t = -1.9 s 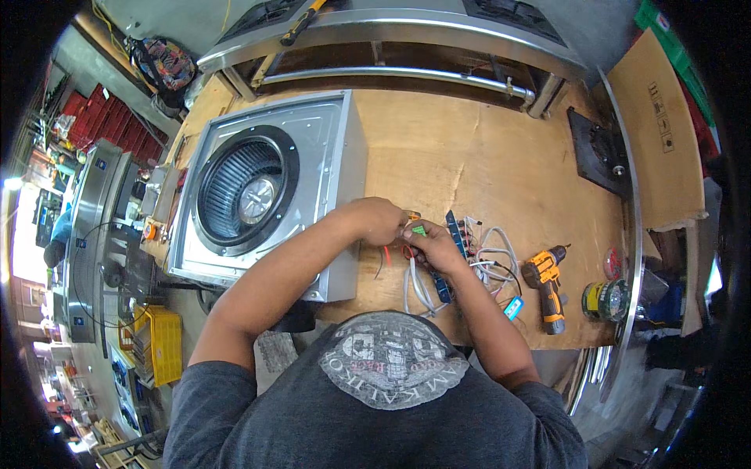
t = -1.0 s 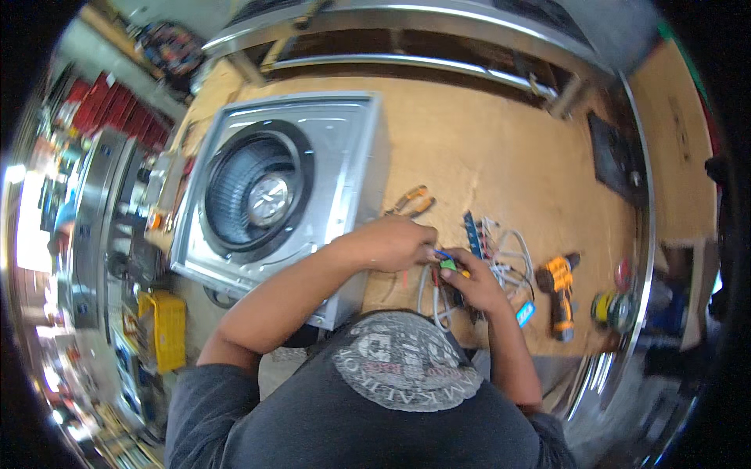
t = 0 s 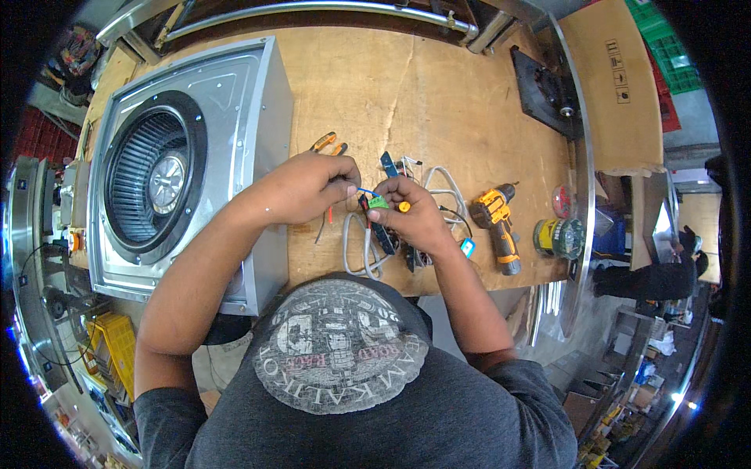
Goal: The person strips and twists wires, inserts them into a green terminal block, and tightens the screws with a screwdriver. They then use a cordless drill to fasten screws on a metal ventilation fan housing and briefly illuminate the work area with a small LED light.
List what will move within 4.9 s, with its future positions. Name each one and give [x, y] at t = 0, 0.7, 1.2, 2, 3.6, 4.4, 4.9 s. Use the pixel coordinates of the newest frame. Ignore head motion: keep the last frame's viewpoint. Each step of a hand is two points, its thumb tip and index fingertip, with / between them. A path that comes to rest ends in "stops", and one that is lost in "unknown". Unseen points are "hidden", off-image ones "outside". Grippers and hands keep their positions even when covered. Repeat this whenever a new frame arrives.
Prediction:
green terminal block with grey cable: [378, 203] [375, 204] [372, 205] [329, 206] stops
orange and black long-nose pliers: [326, 148] [326, 148] [326, 148] [326, 148] [357, 205] [363, 200] [359, 196]
blue fan wires: [365, 191] [352, 189] [354, 196] [300, 185] [304, 157] [307, 121] [319, 167]
left hand: [351, 192]/[348, 187] [334, 194]/[335, 182] [349, 198]/[344, 197] [294, 190]/[286, 183] [310, 156]/[304, 159] [309, 126]/[301, 128] [335, 170]/[326, 163]
right hand: [369, 215]/[371, 193] [361, 195]/[360, 192] [356, 206]/[359, 200] [327, 198]/[321, 188] [347, 245]/[355, 200] [360, 237]/[371, 193] [353, 233]/[359, 189]

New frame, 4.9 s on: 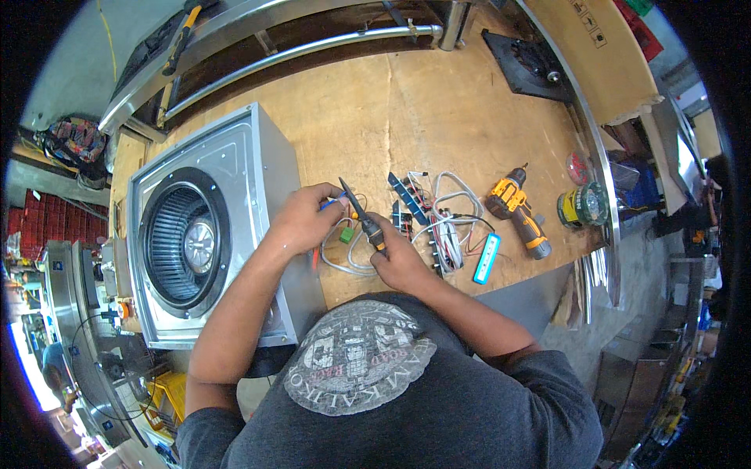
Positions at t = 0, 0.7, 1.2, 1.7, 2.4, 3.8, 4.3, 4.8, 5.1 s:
orange and black long-nose pliers: [366, 222] [356, 218] [356, 215] [349, 199] [345, 202] [367, 158] stops
blue fan wires: [329, 204] [336, 210] [336, 212] [323, 213] [322, 206] [338, 194] [338, 197] [361, 212] [364, 228]
left hand: [343, 203]/[334, 198] [344, 213]/[337, 213] [344, 214]/[338, 213] [338, 211]/[334, 215] [330, 200]/[326, 201] [344, 195]/[342, 196] [354, 197]/[351, 195] [362, 217]/[361, 205] [356, 215]/[357, 206]
right hand: [377, 255]/[372, 214] [365, 258]/[358, 214] [367, 247]/[361, 203] [370, 233]/[361, 190] [351, 233]/[340, 195] [360, 199]/[358, 195] [359, 218]/[353, 204] [373, 213]/[373, 209] [379, 225]/[381, 215]

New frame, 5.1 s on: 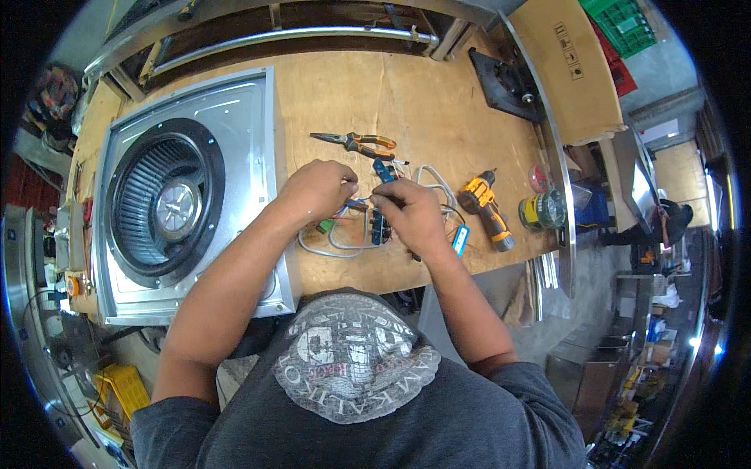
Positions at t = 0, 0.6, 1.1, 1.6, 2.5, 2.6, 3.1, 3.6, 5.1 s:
blue fan wires: [357, 203] [354, 208] [364, 198] [370, 196] [378, 198] [378, 198] [379, 203] [379, 206] [368, 212]
left hand: [349, 190]/[348, 183] [339, 211]/[342, 196] [359, 205]/[359, 201] [369, 206]/[366, 199] [372, 207]/[369, 197] [371, 207]/[367, 197] [371, 213]/[369, 203] [370, 215]/[367, 206] [363, 225]/[359, 216]
right hand: [374, 200]/[376, 191] [357, 217]/[354, 206] [377, 205]/[376, 197] [384, 202]/[383, 194] [387, 192]/[384, 200] [388, 192]/[384, 198] [387, 195]/[385, 204] [389, 211]/[390, 197] [377, 224]/[379, 217]

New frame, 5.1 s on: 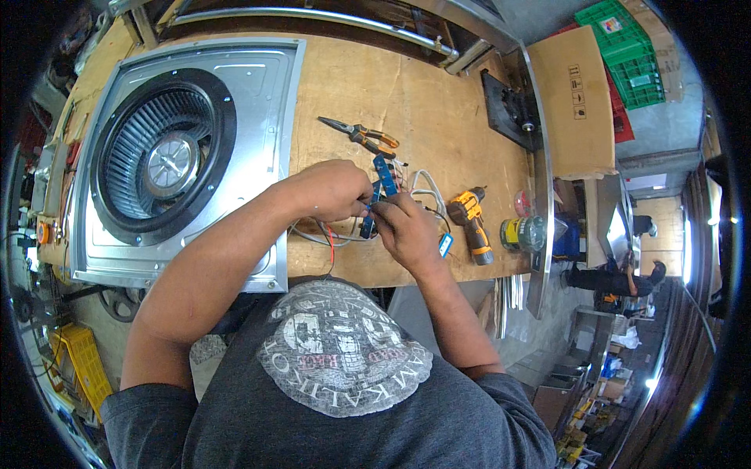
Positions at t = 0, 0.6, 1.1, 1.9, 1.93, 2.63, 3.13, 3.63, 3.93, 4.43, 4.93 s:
green terminal block with grey cable: hidden hidden hidden [310, 215] [310, 215] [392, 182] [375, 187] [372, 195] [370, 195] [365, 191] [371, 197]
blue fan wires: [367, 204] [374, 203] [368, 206] [353, 181] [352, 180] [354, 180] [354, 184] [353, 191] stops
left hand: [361, 216]/[357, 206] [364, 211]/[361, 201] [360, 213]/[360, 208] [354, 173]/[347, 178] [354, 174]/[346, 180] [352, 182]/[346, 187] [350, 188]/[344, 188] [348, 195]/[344, 191] stops
right hand: [375, 217]/[378, 210] [378, 204]/[373, 210] [370, 213]/[376, 206] [323, 211]/[321, 203] [321, 211]/[319, 203] [404, 181]/[376, 180] [382, 178]/[378, 205] [383, 183]/[381, 197] [383, 185]/[377, 192] [388, 199]/[372, 188] [390, 202]/[374, 195]

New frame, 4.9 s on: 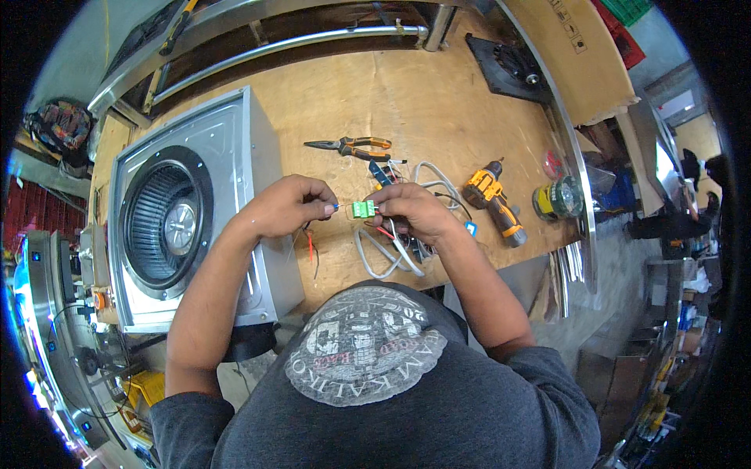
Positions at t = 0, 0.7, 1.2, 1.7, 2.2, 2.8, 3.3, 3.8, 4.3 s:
green terminal block with grey cable: [363, 209] [366, 205] [356, 210] [359, 211] [355, 209] [357, 210] [356, 210] [348, 211] [340, 214]
left hand: [329, 213]/[329, 209] [334, 215]/[332, 212] [331, 217]/[329, 214] [335, 220]/[335, 214] [333, 217]/[334, 210] [335, 220]/[335, 213] [331, 222]/[327, 214] [345, 233]/[340, 210] [339, 224]/[323, 220]
right hand: [380, 210]/[365, 206] [376, 204]/[361, 203] [375, 209]/[359, 205] [376, 211]/[358, 207] [365, 204]/[353, 200] [361, 221]/[354, 201] [357, 214]/[358, 216] [353, 224]/[354, 203] [407, 168]/[414, 163]

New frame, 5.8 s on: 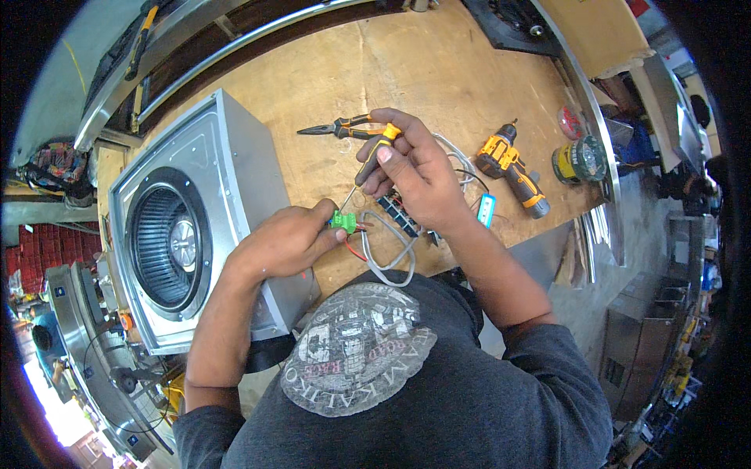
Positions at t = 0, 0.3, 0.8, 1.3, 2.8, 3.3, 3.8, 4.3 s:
right hand: [380, 151]/[371, 117] [381, 154]/[372, 120] [368, 173]/[362, 129] [367, 173]/[366, 144] [354, 194]/[344, 152] [350, 188]/[345, 141] [356, 180]/[359, 140] [355, 180]/[358, 144]

